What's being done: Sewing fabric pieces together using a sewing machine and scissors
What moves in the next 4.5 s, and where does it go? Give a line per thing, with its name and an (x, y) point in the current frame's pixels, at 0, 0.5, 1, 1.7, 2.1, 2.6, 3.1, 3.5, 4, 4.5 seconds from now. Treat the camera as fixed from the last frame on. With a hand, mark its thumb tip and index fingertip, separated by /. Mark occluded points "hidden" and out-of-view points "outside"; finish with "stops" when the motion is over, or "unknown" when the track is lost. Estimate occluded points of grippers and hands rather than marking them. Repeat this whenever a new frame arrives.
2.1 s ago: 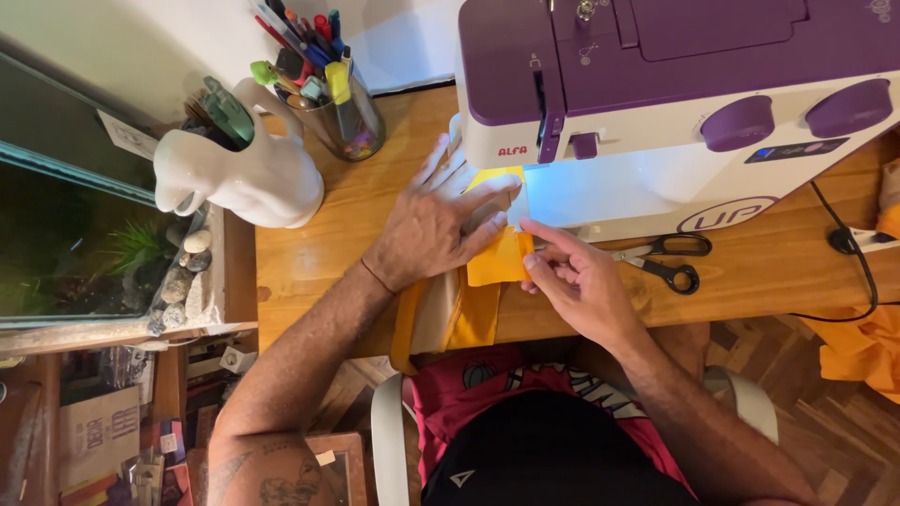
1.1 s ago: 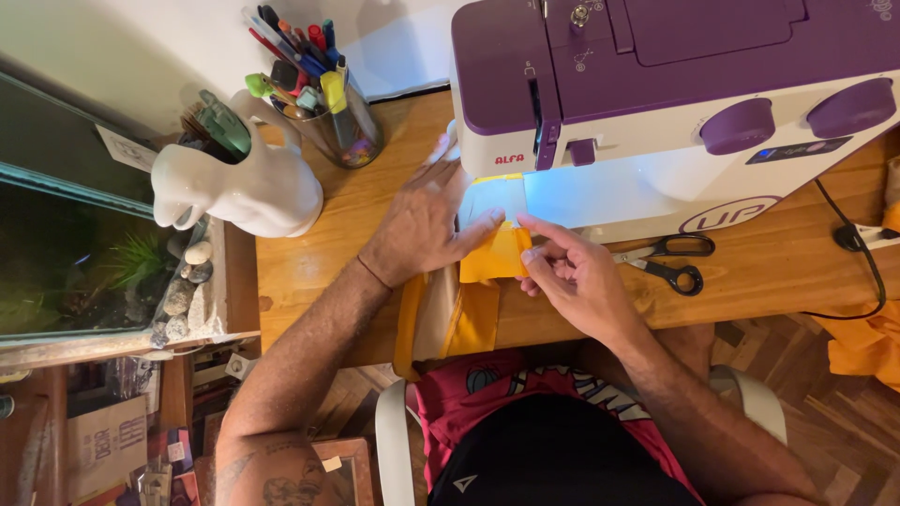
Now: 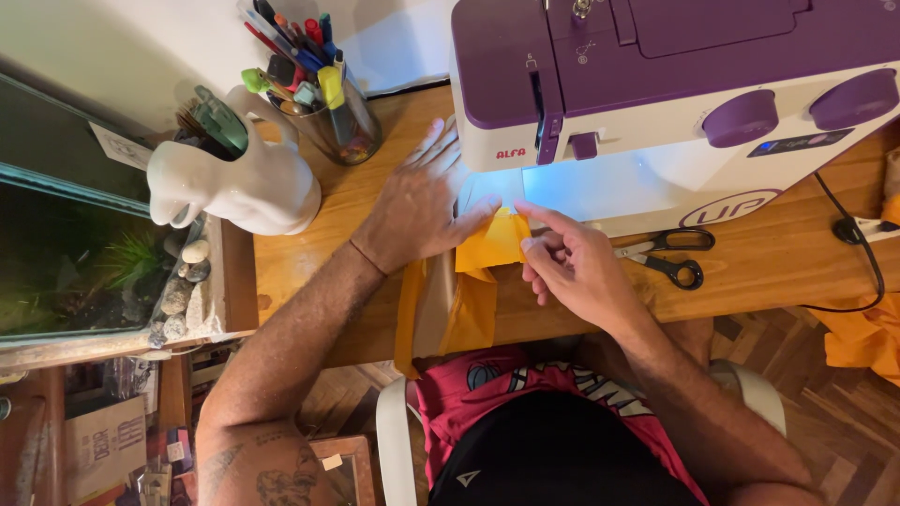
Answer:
yellow and beige fabric piece: (471, 257) (469, 254) (468, 250) (468, 247) (467, 242) stops
left hand: (504, 200)/(490, 137) (499, 193)/(480, 133) (503, 189)/(487, 121) (503, 184)/(494, 114) (500, 177)/(493, 111) (495, 177)/(495, 102) (491, 178)/(487, 97) (504, 184)/(480, 102) (505, 190)/(480, 124) (502, 182)/(482, 173)
right hand: (531, 250)/(516, 213) (530, 244)/(514, 209) (533, 237)/(516, 204) (522, 243)/(515, 191) (526, 244)/(512, 184) (529, 241)/(510, 180) (526, 233)/(511, 181) (506, 237)/(518, 194) (526, 227)/(522, 219) (550, 231)/(536, 219)

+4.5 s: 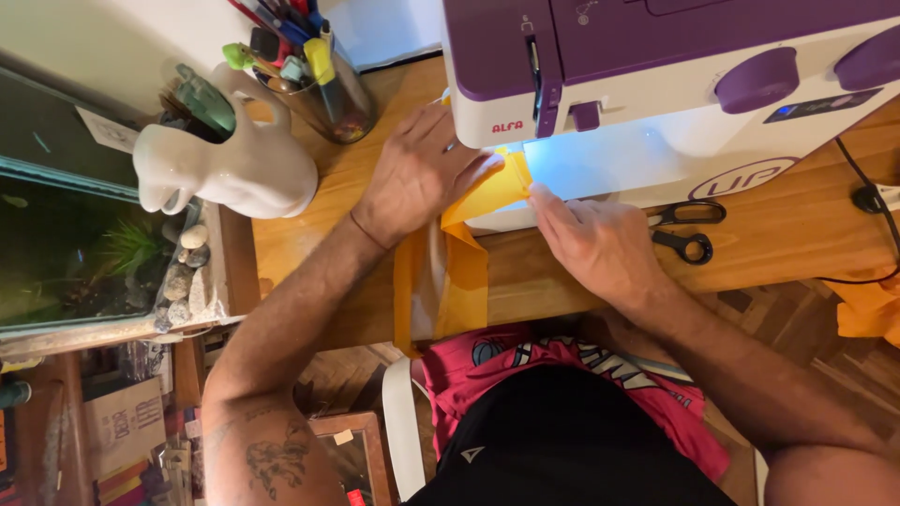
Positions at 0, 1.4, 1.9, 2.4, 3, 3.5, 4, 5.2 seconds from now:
yellow and beige fabric piece: (461, 218) (472, 221) (466, 221) (465, 220) (462, 215) (456, 218) (451, 223) (440, 226)
left hand: (500, 155)/(479, 146) (498, 194)/(503, 152) (495, 198)/(510, 163) (493, 193)/(507, 159) (491, 188)/(495, 152) (490, 181)/(472, 155) (490, 175)/(470, 148) (485, 162)/(486, 91)
right hand: (552, 205)/(537, 193) (537, 218)/(520, 192) (534, 220)/(520, 195) (536, 218)/(518, 189) (538, 216)/(516, 181) (536, 212)/(515, 173) (531, 210)/(515, 168) (526, 207)/(516, 156)

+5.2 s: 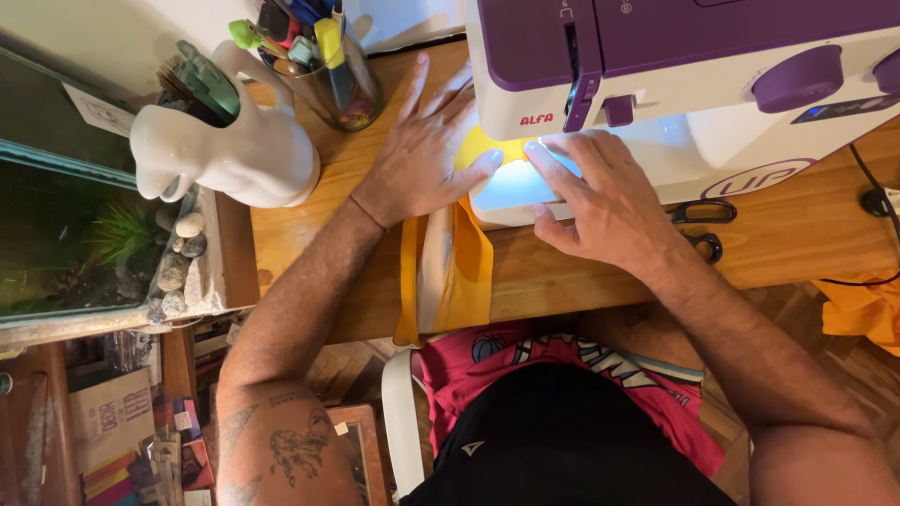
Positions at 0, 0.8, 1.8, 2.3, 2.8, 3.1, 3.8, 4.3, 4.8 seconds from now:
yellow and beige fabric piece: (453, 221) (451, 224) (447, 217) (446, 220) (448, 222) (447, 225) (460, 257) (465, 248) (437, 252)
black-handled scissors: (693, 225) (693, 225) (693, 225) (693, 225) (693, 225) (693, 225) (693, 225) (693, 225) (682, 265)
left hand: (502, 155)/(505, 81) (502, 148)/(514, 82) (483, 116)/(503, 60) (482, 112)/(501, 57) (482, 113)/(495, 72) (488, 114)/(494, 70) (496, 170)/(466, 111) (483, 167)/(467, 159) (418, 149)/(410, 161)
right hand: (541, 203)/(534, 150) (533, 194)/(539, 139) (620, 161)/(619, 109) (607, 163)/(628, 107) (604, 184)/(651, 133) (607, 147)/(618, 137) (591, 110)/(592, 67) (703, 263)/(707, 226) (696, 298)/(711, 278)

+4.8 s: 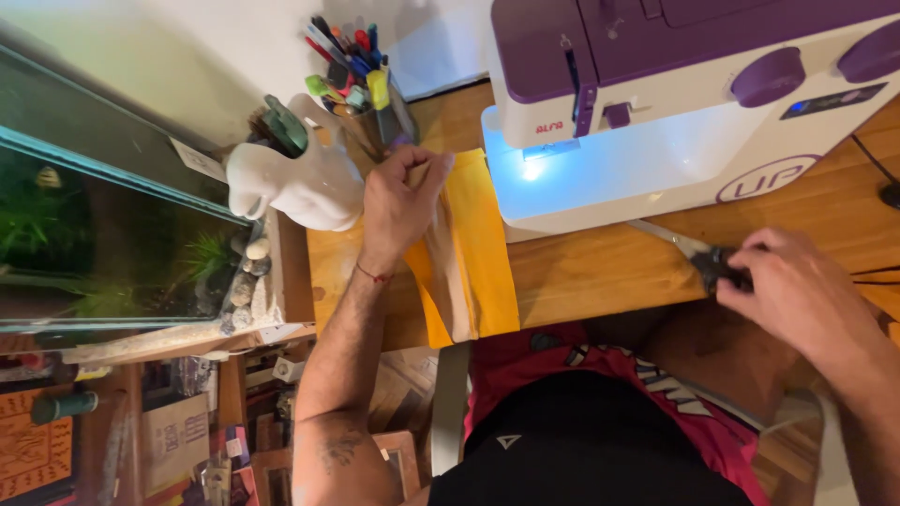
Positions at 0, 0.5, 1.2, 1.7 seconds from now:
yellow and beige fabric piece: (465, 249) (443, 264) (441, 261) (435, 280)
black-handled scissors: (699, 254) (644, 314) (497, 244) (681, 266)
left hand: (446, 159)/(440, 171) (422, 201)/(417, 209) (431, 195)/(417, 200) (429, 202)/(411, 206)
right hand: (720, 291)/(735, 272) (647, 358)/(651, 367) (490, 262)/(507, 304) (700, 310)/(730, 275)

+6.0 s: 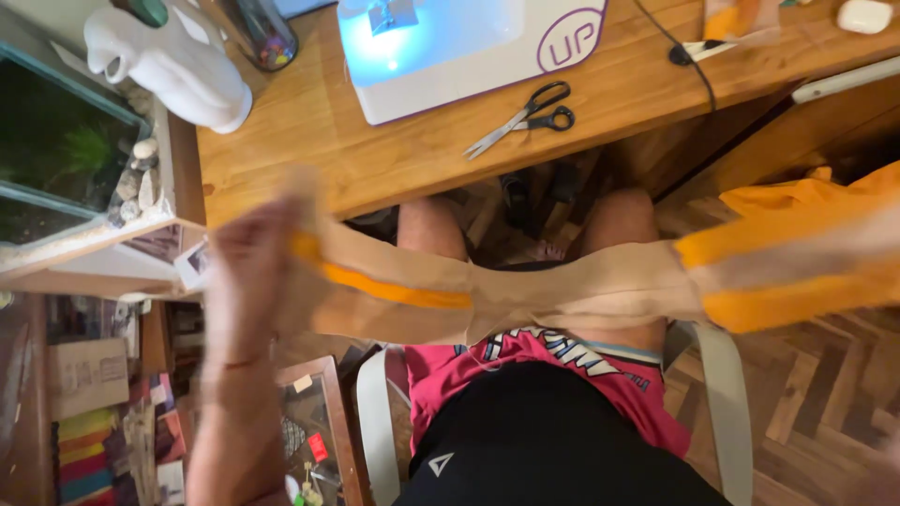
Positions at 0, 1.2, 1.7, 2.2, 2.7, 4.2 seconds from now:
yellow and beige fabric piece: (541, 292) (550, 268) (558, 270) (556, 275) (545, 283) (550, 280)
left hand: (290, 205)/(309, 212) (568, 270)/(544, 265) (550, 230)/(545, 210) (555, 274)/(571, 248) (558, 289)/(533, 199) (505, 208)/(504, 211)

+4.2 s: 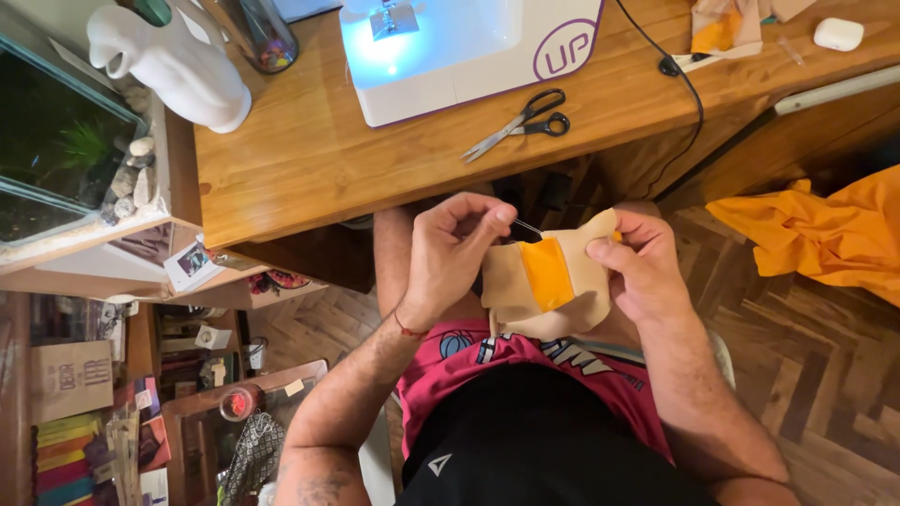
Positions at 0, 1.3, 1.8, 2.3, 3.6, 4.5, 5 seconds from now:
yellow and beige fabric piece: (551, 278) (625, 314) (650, 264) (644, 264) (628, 306) (619, 305) (611, 302)
small teal seam ripper: hidden hidden hidden (870, 121) (663, 264) (652, 264) (678, 228)
left hand: (508, 207)/(506, 210) (657, 304)/(657, 295) (674, 207)/(662, 211) (677, 197)/(676, 196) (625, 258)/(622, 257) (603, 252)/(596, 254) (539, 225)/(527, 232)
right hand: (586, 246)/(588, 237) (815, 106)/(807, 98) (777, 32)/(778, 25) (873, 122)/(874, 125) (697, 255)/(671, 255) (683, 253)/(656, 256) (717, 227)/(694, 222)

